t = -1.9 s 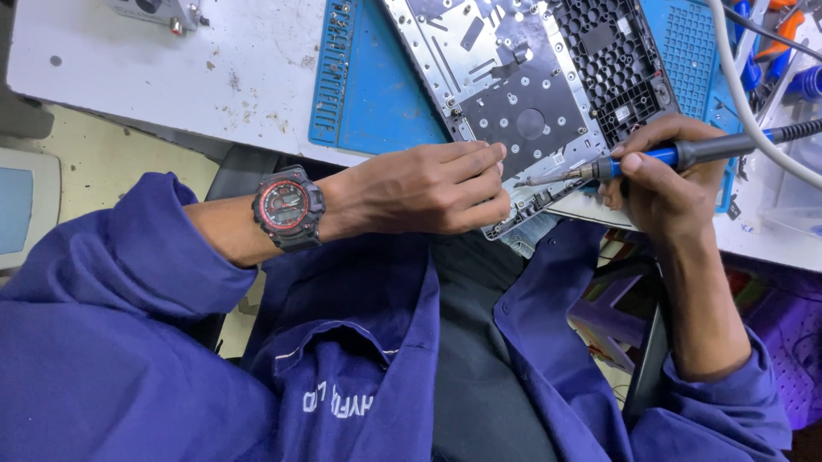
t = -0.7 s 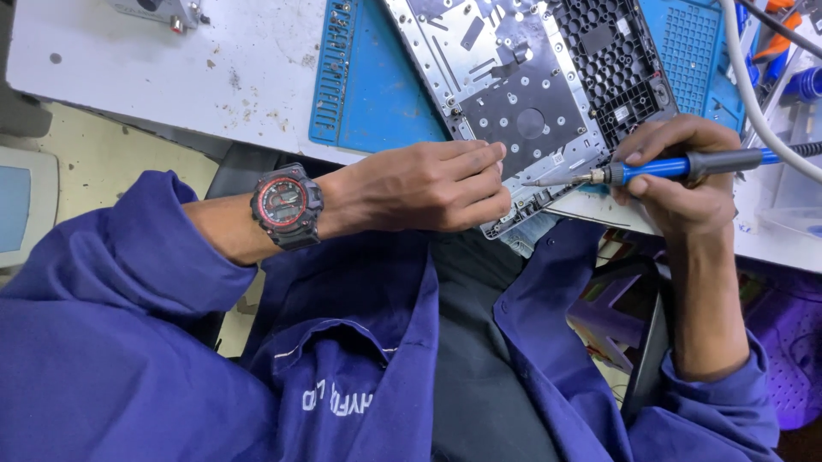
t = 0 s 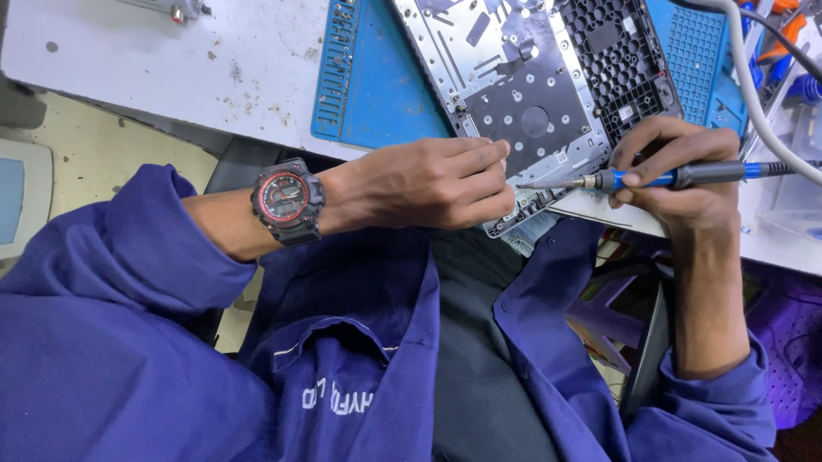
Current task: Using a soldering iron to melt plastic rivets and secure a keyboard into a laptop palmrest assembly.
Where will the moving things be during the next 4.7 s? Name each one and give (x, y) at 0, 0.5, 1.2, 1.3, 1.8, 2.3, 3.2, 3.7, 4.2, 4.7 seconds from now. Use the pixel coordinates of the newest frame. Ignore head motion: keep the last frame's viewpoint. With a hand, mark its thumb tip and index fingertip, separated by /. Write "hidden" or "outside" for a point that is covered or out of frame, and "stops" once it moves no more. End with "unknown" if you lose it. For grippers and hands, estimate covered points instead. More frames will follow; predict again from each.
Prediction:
blue and grey soldering iron: (660, 177) (658, 174) (670, 156) (673, 151) (659, 153) stops
right hand: (617, 200)/(627, 183) (616, 197)/(624, 177) (634, 175)/(638, 156) (640, 162)/(646, 145) (621, 145)/(629, 155) (616, 144)/(621, 150) (617, 152)/(624, 152) stops

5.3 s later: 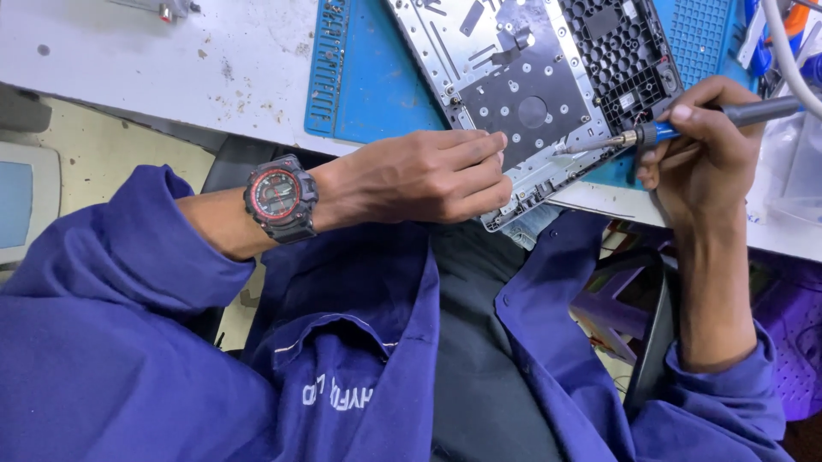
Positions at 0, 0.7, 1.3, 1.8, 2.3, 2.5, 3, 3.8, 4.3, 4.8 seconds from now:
blue and grey soldering iron: (699, 123) (718, 119) (708, 126) (771, 112) (708, 134) (643, 167) (599, 207) (602, 201) (785, 172) (779, 128)
left hand: (497, 165)/(488, 181) (515, 175)/(540, 158) (520, 161)/(543, 155) (522, 169)/(546, 164) (542, 192)/(557, 175) (538, 184)/(552, 172) (530, 192)/(541, 176) (531, 184)/(544, 172) (535, 180)/(538, 172) (533, 172)/(535, 170)
right hand: (670, 111)/(670, 122) (689, 102)/(689, 115) (681, 111)/(685, 122) (779, 98)/(755, 85) (604, 164)/(675, 142) (579, 191)/(621, 183) (538, 218)/(558, 203) (539, 213)/(564, 205) outside/(753, 120) outside/(749, 122)

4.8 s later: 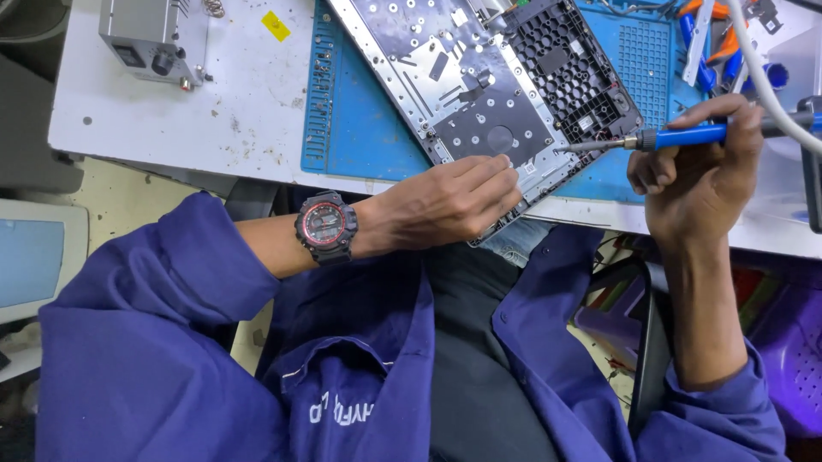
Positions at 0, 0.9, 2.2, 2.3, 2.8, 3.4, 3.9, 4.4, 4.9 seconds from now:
blue and grey soldering iron: (709, 133) (674, 132) (651, 145) stops
right hand: (753, 111)/(686, 131) (624, 152)/(640, 127) (605, 147)/(618, 148) stops

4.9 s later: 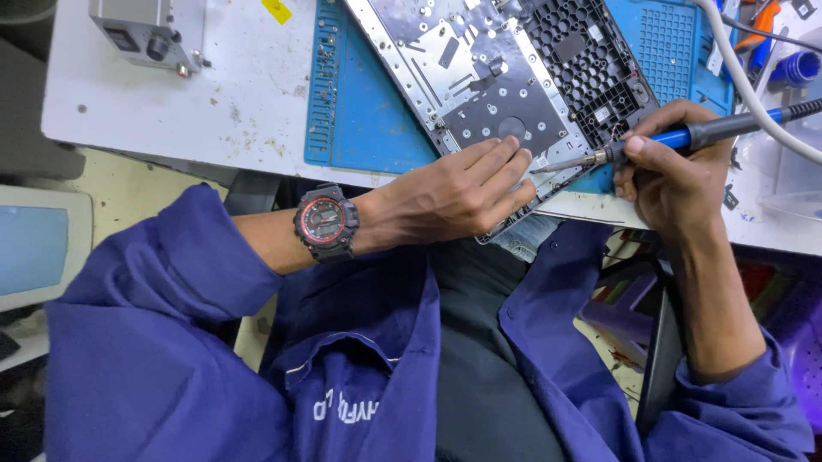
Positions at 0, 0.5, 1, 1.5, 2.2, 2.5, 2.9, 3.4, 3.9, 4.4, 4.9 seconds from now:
blue and grey soldering iron: (672, 140) (734, 137) (798, 128) (734, 128) (366, 80) (255, 11) (243, 12) (250, 19) (665, 161) (725, 128) (681, 142)
left hand: (514, 191)/(523, 183) (506, 185)/(509, 188) (501, 189)/(510, 192) (499, 186)/(521, 185) (501, 179)/(511, 191) (507, 193)/(521, 181) (503, 186)/(511, 184) (505, 183)/(515, 184) (503, 184)/(504, 187) (521, 183)/(544, 188) (517, 175)/(531, 188)
right hand: (622, 140)/(636, 143) (687, 137)/(697, 142) (745, 110)/(754, 102) (682, 118)/(706, 99) (303, 99)/(305, 56) (208, 39)/(212, 6) (201, 42)/(205, 21) (208, 43)/(210, 25) (626, 162)/(627, 132) (678, 133)/(680, 120) (637, 144)/(637, 138)

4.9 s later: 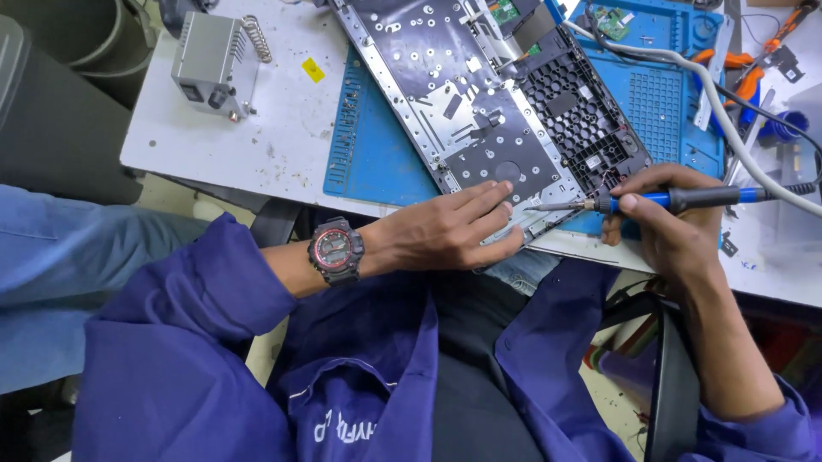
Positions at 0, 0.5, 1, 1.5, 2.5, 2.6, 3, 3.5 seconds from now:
right hand: (615, 200)/(617, 195) (612, 215)/(615, 203) stops

